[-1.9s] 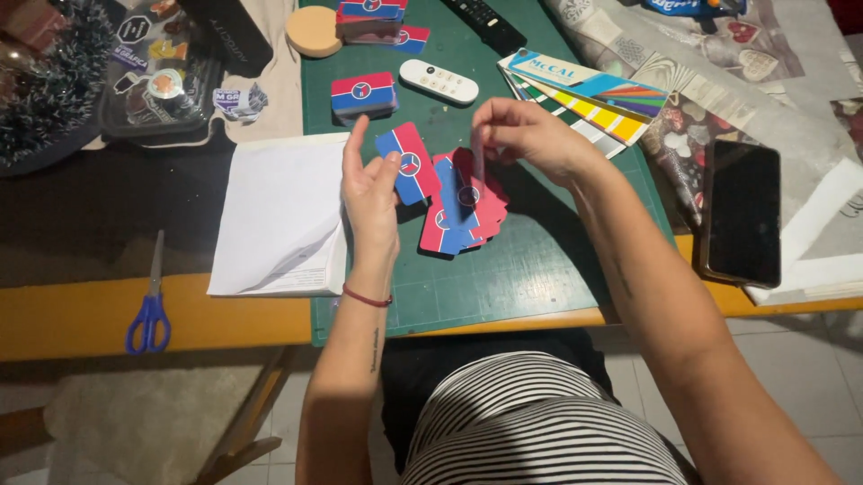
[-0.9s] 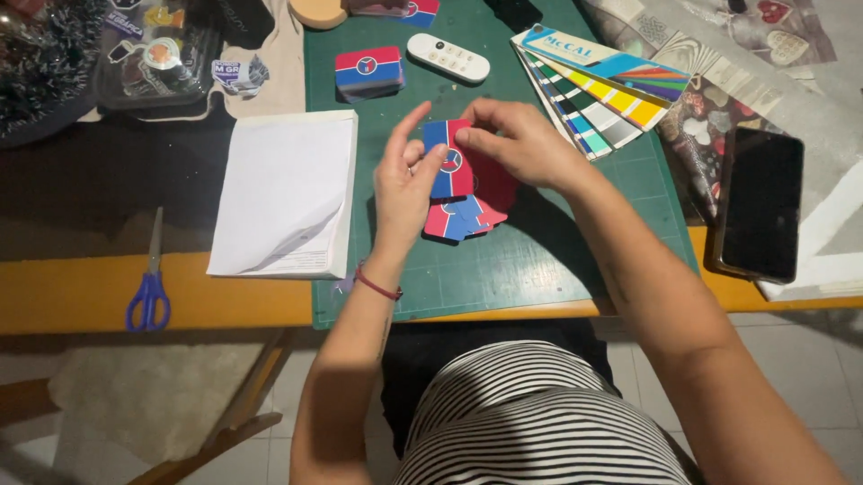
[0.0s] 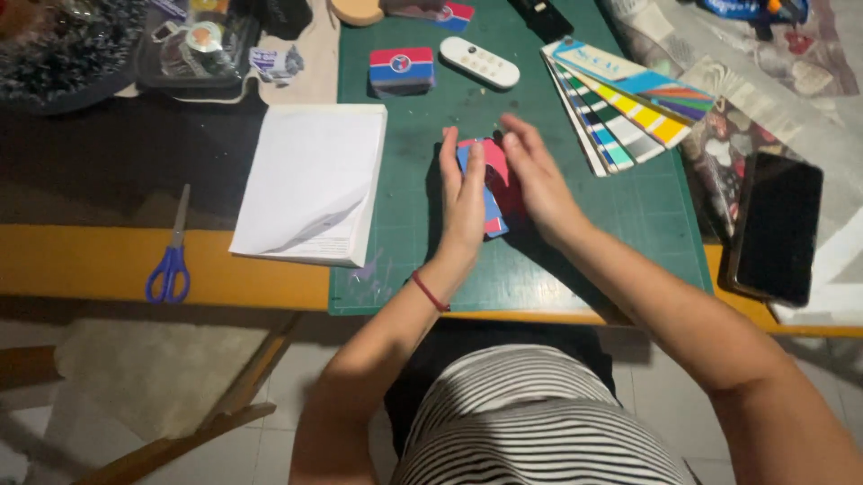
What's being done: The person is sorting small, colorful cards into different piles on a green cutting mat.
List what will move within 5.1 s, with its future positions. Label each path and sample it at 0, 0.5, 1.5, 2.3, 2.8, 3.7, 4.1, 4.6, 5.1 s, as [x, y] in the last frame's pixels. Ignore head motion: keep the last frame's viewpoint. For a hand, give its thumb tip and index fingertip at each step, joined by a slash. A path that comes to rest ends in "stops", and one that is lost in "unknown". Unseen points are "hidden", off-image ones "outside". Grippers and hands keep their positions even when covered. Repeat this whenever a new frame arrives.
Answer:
stack of red and blue cards: [401, 66] [401, 66] [393, 72] [385, 67] [394, 55] [418, 91] [451, 114] [435, 128] [441, 126]
left hand: [473, 148]/[447, 130] [393, 117]/[391, 97] [392, 113]/[399, 98] [391, 110]/[399, 96] [391, 112]/[400, 98] [459, 144]/[402, 94] [456, 138]/[453, 112] [446, 121]/[443, 119] [441, 121]/[451, 119]
right hand: [511, 134]/[506, 113] [368, 56]/[383, 17] [378, 97]/[392, 69] [386, 98]/[378, 52] [387, 86]/[381, 42] [408, 120]/[414, 55] [443, 136]/[467, 69] [568, 418]/[478, 400] [499, 229]/[466, 229]

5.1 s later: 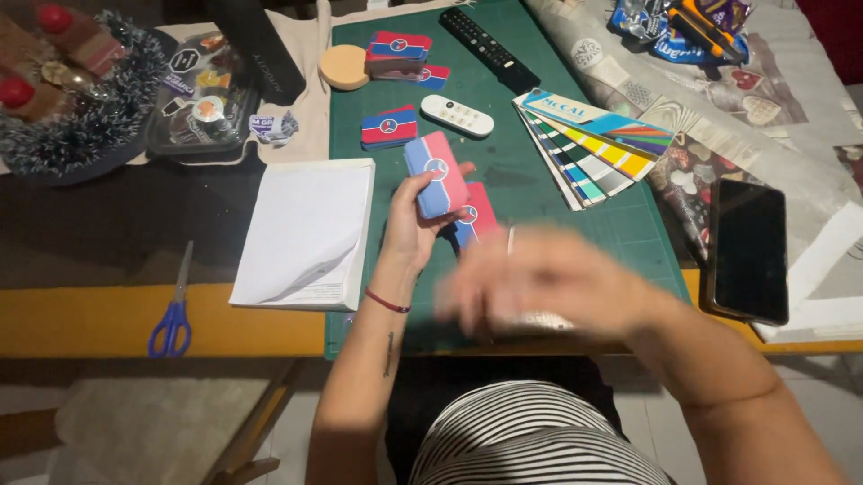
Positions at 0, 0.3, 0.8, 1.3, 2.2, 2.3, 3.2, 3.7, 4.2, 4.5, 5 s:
stack of red and blue cards: [436, 174] [452, 185] [436, 187] [408, 175] [404, 177] [404, 178] [433, 188] [451, 184] [430, 176] [452, 187] [453, 187]
red and blue card: hidden hidden [476, 181] [477, 221] hidden hidden hidden hidden hidden hidden hidden
left hand: [435, 170]/[444, 167] [461, 184]/[453, 173] [455, 182]/[440, 170] [419, 171]/[405, 164] [413, 171]/[400, 164] [415, 170]/[402, 164] [448, 180]/[439, 174] [473, 181]/[456, 172] [449, 176]/[434, 167] [477, 191]/[458, 177] [475, 182]/[460, 170]
right hand: [495, 276]/[464, 277] [461, 168]/[482, 140] [476, 167]/[478, 171] [470, 205]/[477, 182] [476, 271]/[440, 185] [474, 264]/[440, 184] [488, 191]/[484, 162] [483, 194]/[489, 165] [487, 170]/[494, 142] [477, 173]/[487, 166] [484, 162]/[483, 170]

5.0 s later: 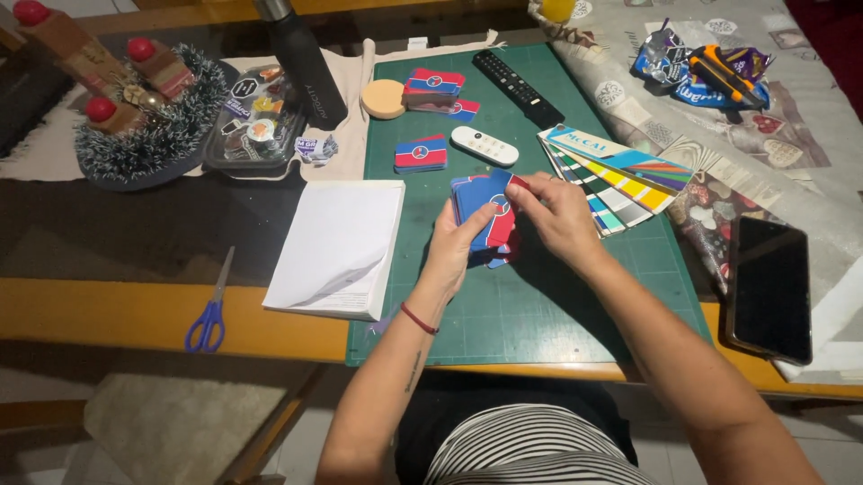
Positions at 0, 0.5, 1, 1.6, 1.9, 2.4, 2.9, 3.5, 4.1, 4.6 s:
stack of red and blue cards: [477, 212] [444, 203] [473, 210] [436, 204] [442, 204] [460, 209] [438, 204] [468, 210] [440, 208] [461, 212]
left hand: [498, 207]/[484, 196] [458, 194]/[444, 184] [493, 208]/[477, 194] [444, 184]/[437, 182] [434, 187]/[438, 189] [483, 207]/[462, 190] [453, 193]/[436, 184] [486, 204]/[470, 192] [432, 182]/[448, 190] [470, 198]/[463, 194]
right hand: [508, 189]/[506, 197] [499, 214]/[516, 198] [499, 199]/[507, 211] [509, 199]/[509, 181] [501, 206]/[506, 189] [486, 208]/[501, 206] [498, 211]/[509, 209] [495, 201]/[499, 211] [502, 200]/[522, 213] [485, 214]/[500, 196]

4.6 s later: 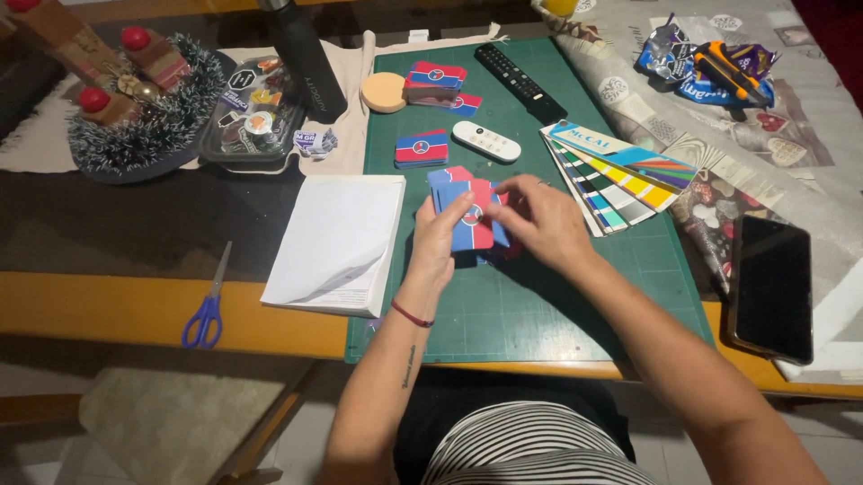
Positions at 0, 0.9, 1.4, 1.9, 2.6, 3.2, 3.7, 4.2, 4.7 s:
stack of red and blue cards: [462, 210] [449, 203] [470, 213] [466, 211] [458, 208] [443, 209] [446, 209] [470, 214] [452, 208]
left hand: [472, 196]/[465, 192] [462, 190]/[450, 183] [489, 197]/[477, 196] [477, 197]/[469, 195] [471, 192]/[459, 189] [446, 181]/[452, 186] [448, 191]/[457, 188] [488, 196]/[477, 198] [463, 190]/[455, 187]
right hand: [487, 212]/[502, 194] [499, 220]/[513, 194] [479, 234]/[495, 199] [504, 193]/[516, 179] [503, 217]/[507, 180] [497, 198]/[502, 211] [502, 200]/[513, 183] [481, 235]/[495, 183] [509, 198]/[513, 186]

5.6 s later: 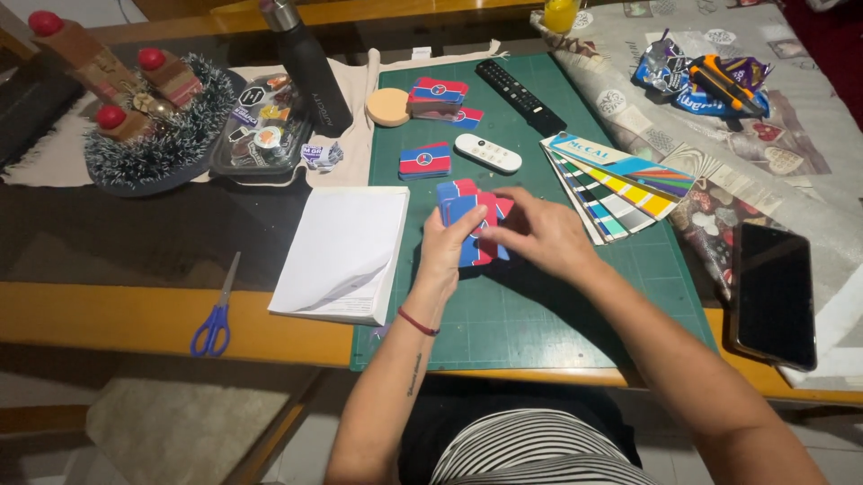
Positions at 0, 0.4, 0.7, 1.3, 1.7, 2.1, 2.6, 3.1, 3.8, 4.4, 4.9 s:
stack of red and blue cards: [469, 222] [472, 225] [453, 215] [462, 218] [461, 223] [449, 216] [476, 225] [473, 223] [461, 217] [474, 225] [461, 219]
left hand: [488, 206]/[473, 203] [486, 213]/[478, 205] [464, 204]/[457, 196] [482, 209]/[466, 199] [478, 201]/[470, 200] [457, 193]/[457, 194] [494, 204]/[486, 207] [486, 210]/[480, 209] [469, 206]/[460, 199] [489, 208]/[482, 208] [469, 202]/[462, 197]
right hand: [490, 234]/[499, 197] [495, 218]/[507, 201] [501, 208]/[508, 195] [501, 209]/[504, 203] [496, 212]/[503, 224] [505, 224]/[527, 224] [475, 247]/[490, 181] [498, 221]/[513, 181] [507, 233]/[520, 189] [488, 232]/[505, 206] [508, 233]/[511, 186]

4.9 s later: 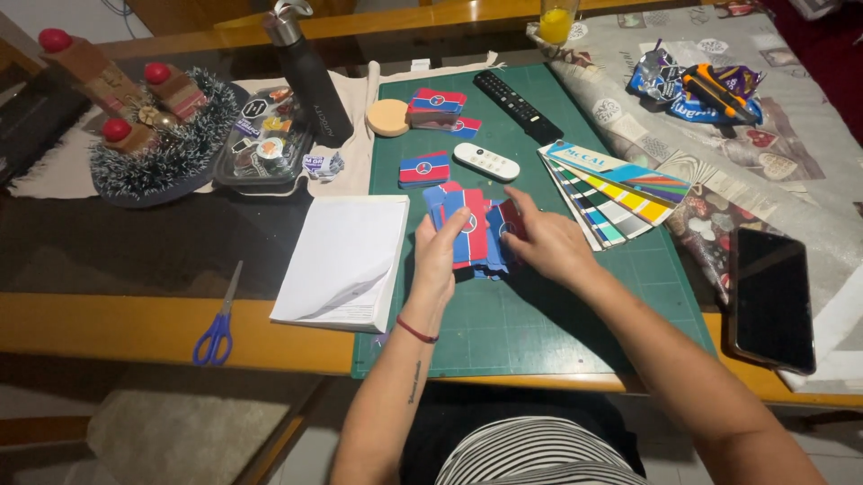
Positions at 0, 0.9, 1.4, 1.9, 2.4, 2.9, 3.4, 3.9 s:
stack of red and blue cards: [460, 225] [448, 225] [446, 229] [474, 237] [481, 232] [484, 228] [481, 228] [461, 219]
red and blue card: hidden hidden hidden hidden hidden [493, 227] [502, 228] [512, 226]
left hand: [468, 209]/[461, 204] [457, 203]/[455, 204] [443, 204]/[456, 206] [484, 224]/[491, 218] [496, 225]/[497, 224] [501, 224]/[496, 219] [505, 229]/[494, 216] [483, 212]/[471, 207]
right hand: [507, 238]/[510, 192] [500, 219]/[501, 221] [506, 226]/[524, 215] [468, 294]/[462, 207] [485, 272]/[480, 187] [499, 218]/[510, 180] [501, 215]/[512, 218] [502, 210]/[506, 217]

